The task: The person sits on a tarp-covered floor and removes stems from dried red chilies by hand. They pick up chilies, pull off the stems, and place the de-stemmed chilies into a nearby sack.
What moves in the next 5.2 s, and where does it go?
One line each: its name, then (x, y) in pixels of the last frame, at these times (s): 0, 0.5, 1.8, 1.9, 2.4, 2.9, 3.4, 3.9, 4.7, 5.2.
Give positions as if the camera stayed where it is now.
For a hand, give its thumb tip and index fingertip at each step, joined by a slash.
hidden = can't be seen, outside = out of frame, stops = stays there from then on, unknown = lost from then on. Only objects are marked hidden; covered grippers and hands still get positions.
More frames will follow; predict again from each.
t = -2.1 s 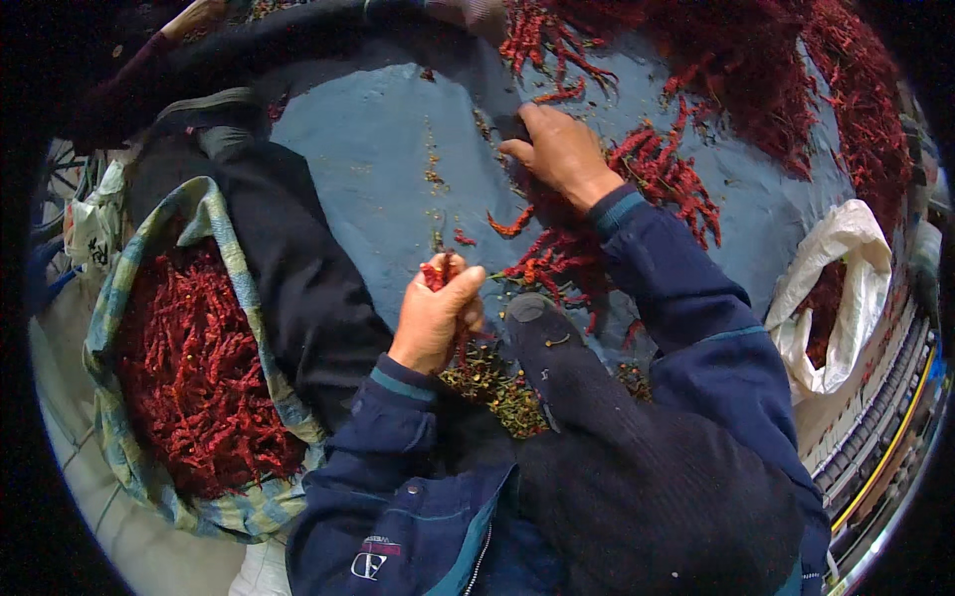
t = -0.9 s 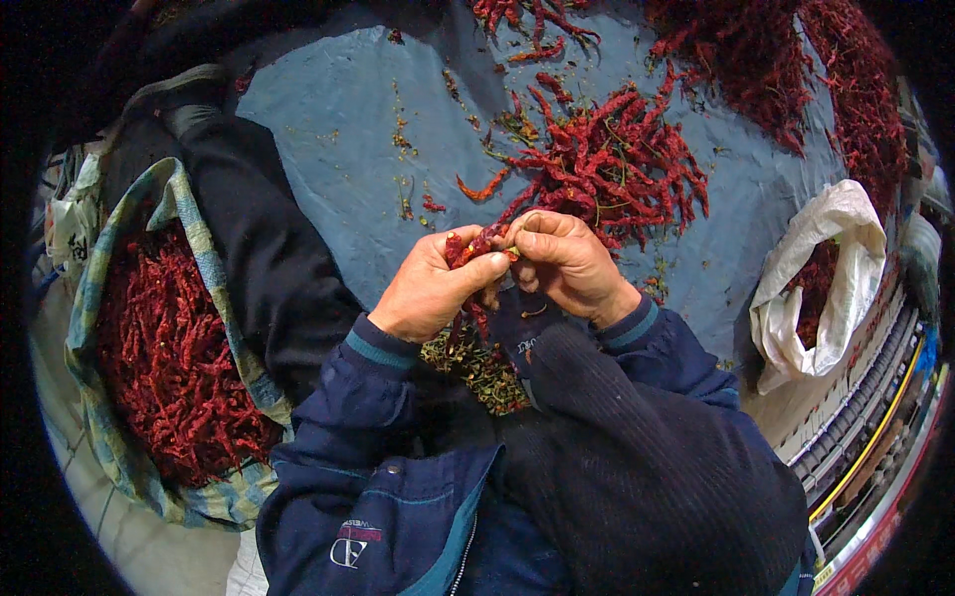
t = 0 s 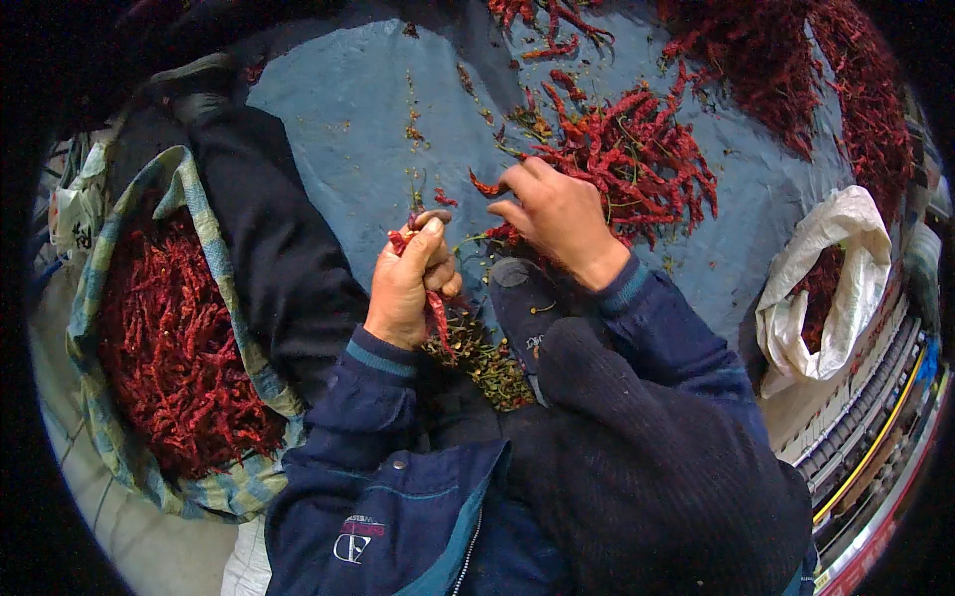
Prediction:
bunch of dried red chilies: (415, 253) (464, 249) (472, 259) (458, 264) (399, 268) (501, 255) (484, 261) (381, 269) (416, 265) (454, 258)
curved orange-red chili: (486, 189) (486, 189) (486, 189) (486, 189) (486, 189) (486, 189) (486, 189) (486, 189) (518, 179) (493, 276)
left hand: (435, 222)/(444, 223) (488, 233)/(503, 228) (507, 252)/(511, 252) (483, 235)/(489, 241) (418, 235)/(431, 243) (533, 244)/(533, 210) (527, 250)/(533, 252) (408, 242)/(409, 254) (445, 240)/(452, 253) (484, 239)/(496, 224)
right hand: (495, 208)/(514, 189) (505, 282)/(496, 271) (515, 254)/(524, 244) (506, 272)/(521, 261) (489, 235)/(494, 229) (552, 226)/(555, 215) (559, 237)/(545, 237) (536, 238)/(535, 231) (530, 191)/(533, 171) (530, 266)/(515, 247)

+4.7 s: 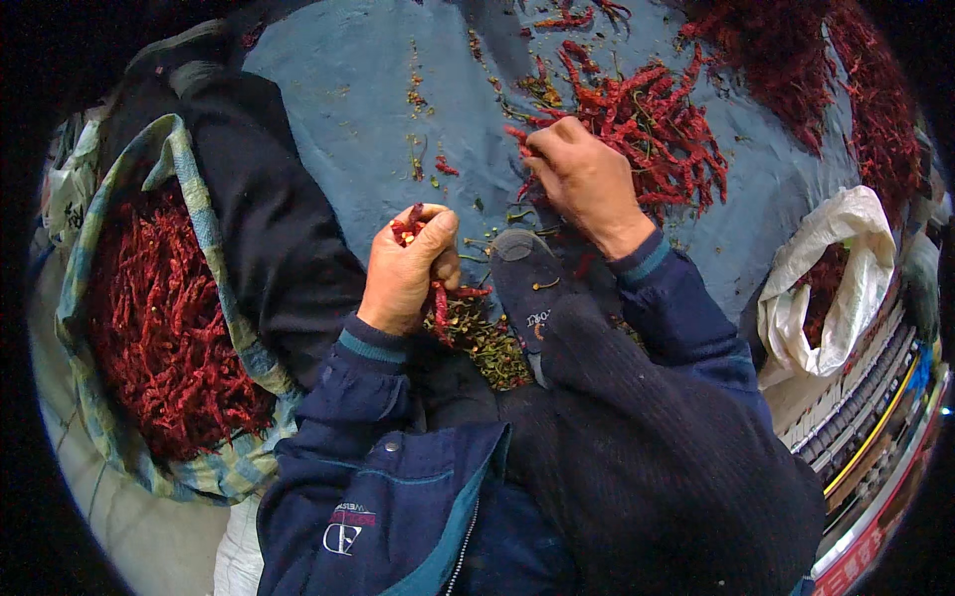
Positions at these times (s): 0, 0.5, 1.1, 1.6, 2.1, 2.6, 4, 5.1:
bunch of dried red chilies: (413, 235) (453, 229) (456, 236) (468, 230) (432, 229) (487, 223) (478, 242) (528, 246)
curved orange-red chili: (525, 148) (497, 246) (489, 260) hidden hidden hidden hidden hidden
left hand: (445, 209)/(452, 223) (487, 209)/(499, 194) (491, 222)/(494, 205) (509, 225)/(509, 226) (471, 215)/(465, 219) (529, 225)/(527, 204) (500, 228)/(513, 221) (557, 245)/(559, 232)
right hand: (535, 162)/(539, 141) (535, 239)/(520, 218) (527, 207)/(511, 195) (524, 223)/(530, 215) (630, 183)/(640, 171) (612, 162)/(623, 153) (567, 260)/(572, 254) (573, 259)/(575, 244)

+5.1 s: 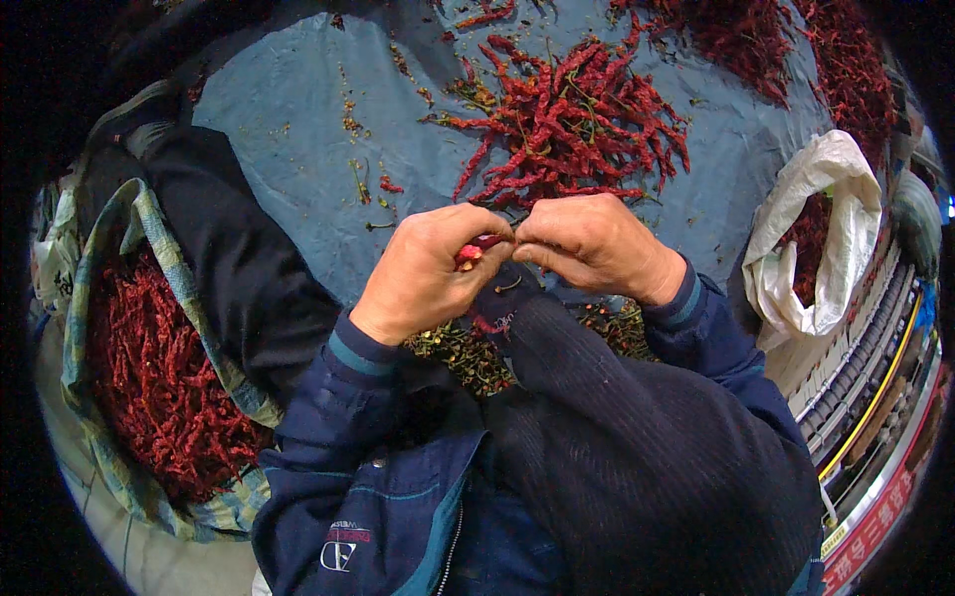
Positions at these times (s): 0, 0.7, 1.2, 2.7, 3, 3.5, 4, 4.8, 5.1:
bunch of dried red chilies: (475, 253) (425, 277) (485, 248) (443, 228) (443, 224) (479, 222) (461, 259) (407, 217) (422, 202)
left hand: (504, 247)/(505, 234) (440, 250)/(445, 249) (511, 220)/(514, 189) (461, 202)/(468, 207) (481, 218)/(474, 205) (505, 210)/(500, 190) (496, 255)/(506, 259) (431, 191)/(433, 180) (446, 182)/(449, 166)
right hand: (524, 259)/(525, 243) (553, 170)/(562, 163) (556, 174)/(563, 176) (570, 114)/(568, 95) (572, 104)/(561, 91) (529, 211)/(527, 190) (524, 255)/(526, 267) (470, 131)/(476, 110) (475, 184)/(479, 173)

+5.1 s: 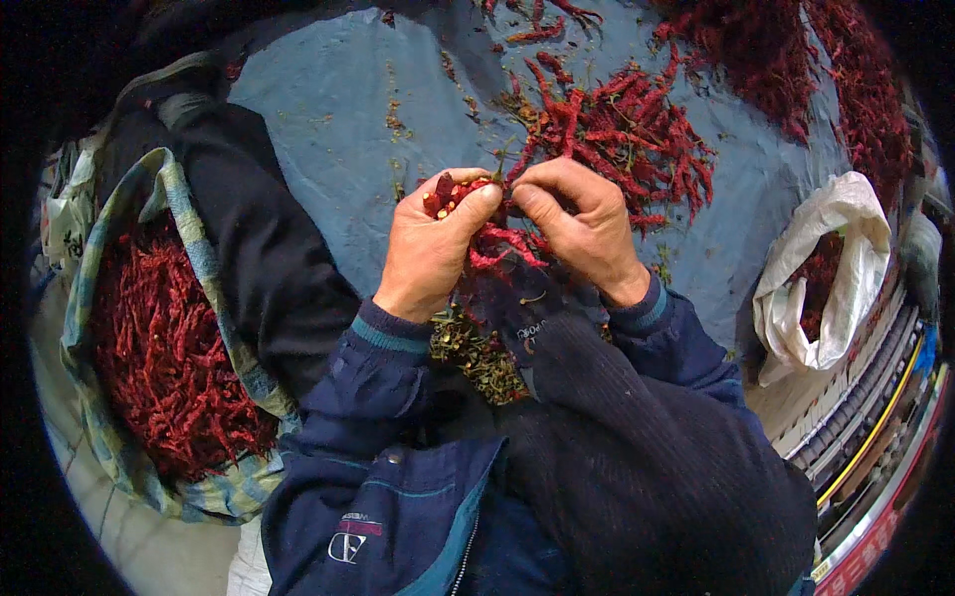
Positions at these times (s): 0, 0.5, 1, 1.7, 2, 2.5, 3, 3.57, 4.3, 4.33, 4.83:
bunch of dried red chilies: (463, 209) (474, 227) (484, 271) (479, 254) (532, 239) (529, 237) (492, 237) (516, 229) (535, 227) (532, 229) (513, 250)
left hand: (488, 191)/(491, 177) (513, 220)/(515, 221) (510, 246)/(517, 245) (512, 259)/(505, 243) (568, 232)/(574, 209) (557, 224)/(558, 220) (510, 204)/(518, 213) (554, 224)/(550, 207) (562, 216)/(565, 212) (562, 218)/(565, 217) (535, 222)/(540, 221)
right hand: (517, 196)/(521, 186) (531, 201)/(518, 208) (528, 243)/(527, 230) (623, 165)/(637, 166) (623, 194)/(611, 199) (575, 223)/(577, 214) (657, 178)/(655, 180) (649, 163)/(652, 159) (578, 210)/(587, 198) (578, 218)/(586, 204) (639, 171)/(635, 164)

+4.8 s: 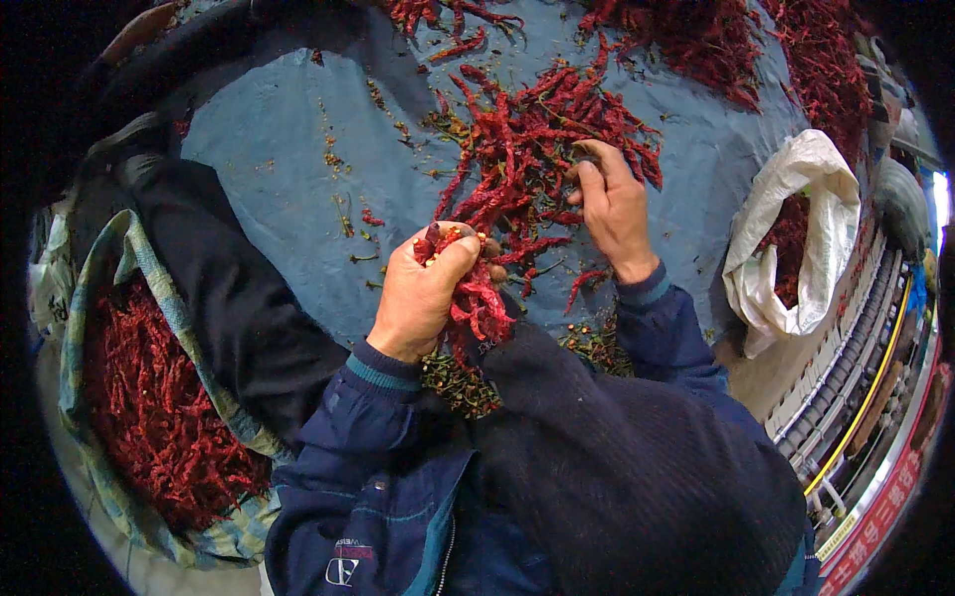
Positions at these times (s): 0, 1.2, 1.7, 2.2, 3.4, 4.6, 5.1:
bunch of dried red chilies: (455, 268) (476, 256) (446, 269) (454, 286) hidden hidden hidden
left hand: (472, 237)/(478, 235) (503, 238)/(504, 232) (446, 218)/(459, 215) (478, 262)/(482, 257) (144, 382)/(122, 367) (445, 247)/(437, 226) (494, 244)/(493, 227)
right hand: (577, 168)/(572, 162) (520, 217)/(513, 220) (555, 189)/(545, 187) (486, 258)/(481, 247) (558, 216)/(563, 205) (634, 337)/(641, 323) (569, 219)/(578, 223)

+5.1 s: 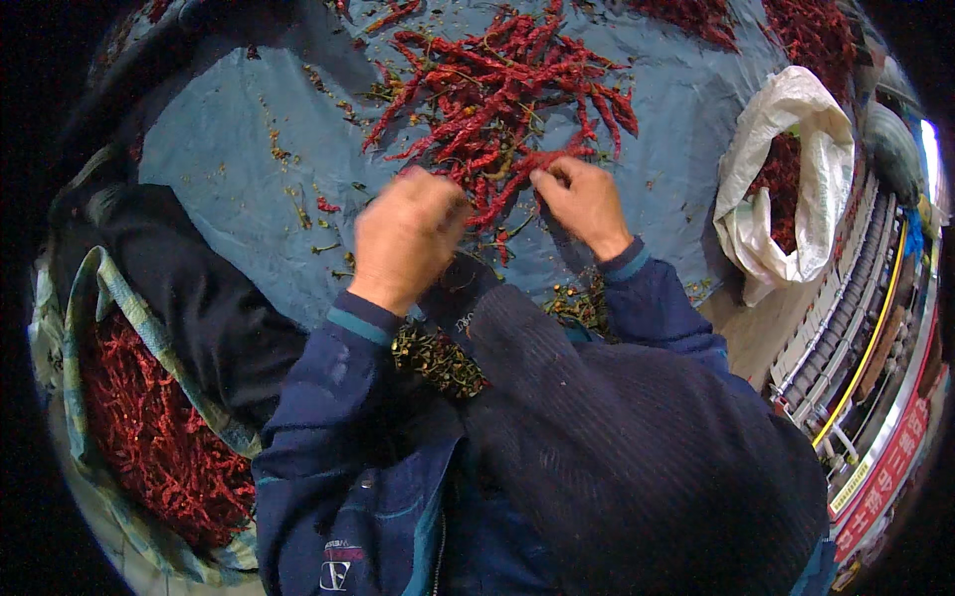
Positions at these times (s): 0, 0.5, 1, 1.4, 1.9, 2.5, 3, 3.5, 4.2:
small bunch of dried red chilies: hidden hidden (488, 280) (470, 291) (445, 247) (454, 249) (424, 233) (430, 242) (479, 191)
short dried red chili: hidden (509, 206) (503, 215) (503, 215) (495, 218) (485, 246) hidden hidden hidden
left hand: (458, 213)/(454, 195) (491, 216)/(487, 193) (500, 247)/(494, 237) (471, 259)/(475, 255) (476, 241)/(471, 231) (483, 243)/(484, 246) (449, 222)/(459, 232) (463, 230)/(461, 234) (495, 190)/(486, 160)
right hand: (539, 176)/(551, 179) (520, 229)/(525, 214) (503, 232)/(502, 230) (529, 269)/(536, 278) (501, 231)/(513, 224) (494, 239)/(493, 235) (513, 164)/(523, 155) (556, 144)/(559, 133) (584, 226)/(587, 216)

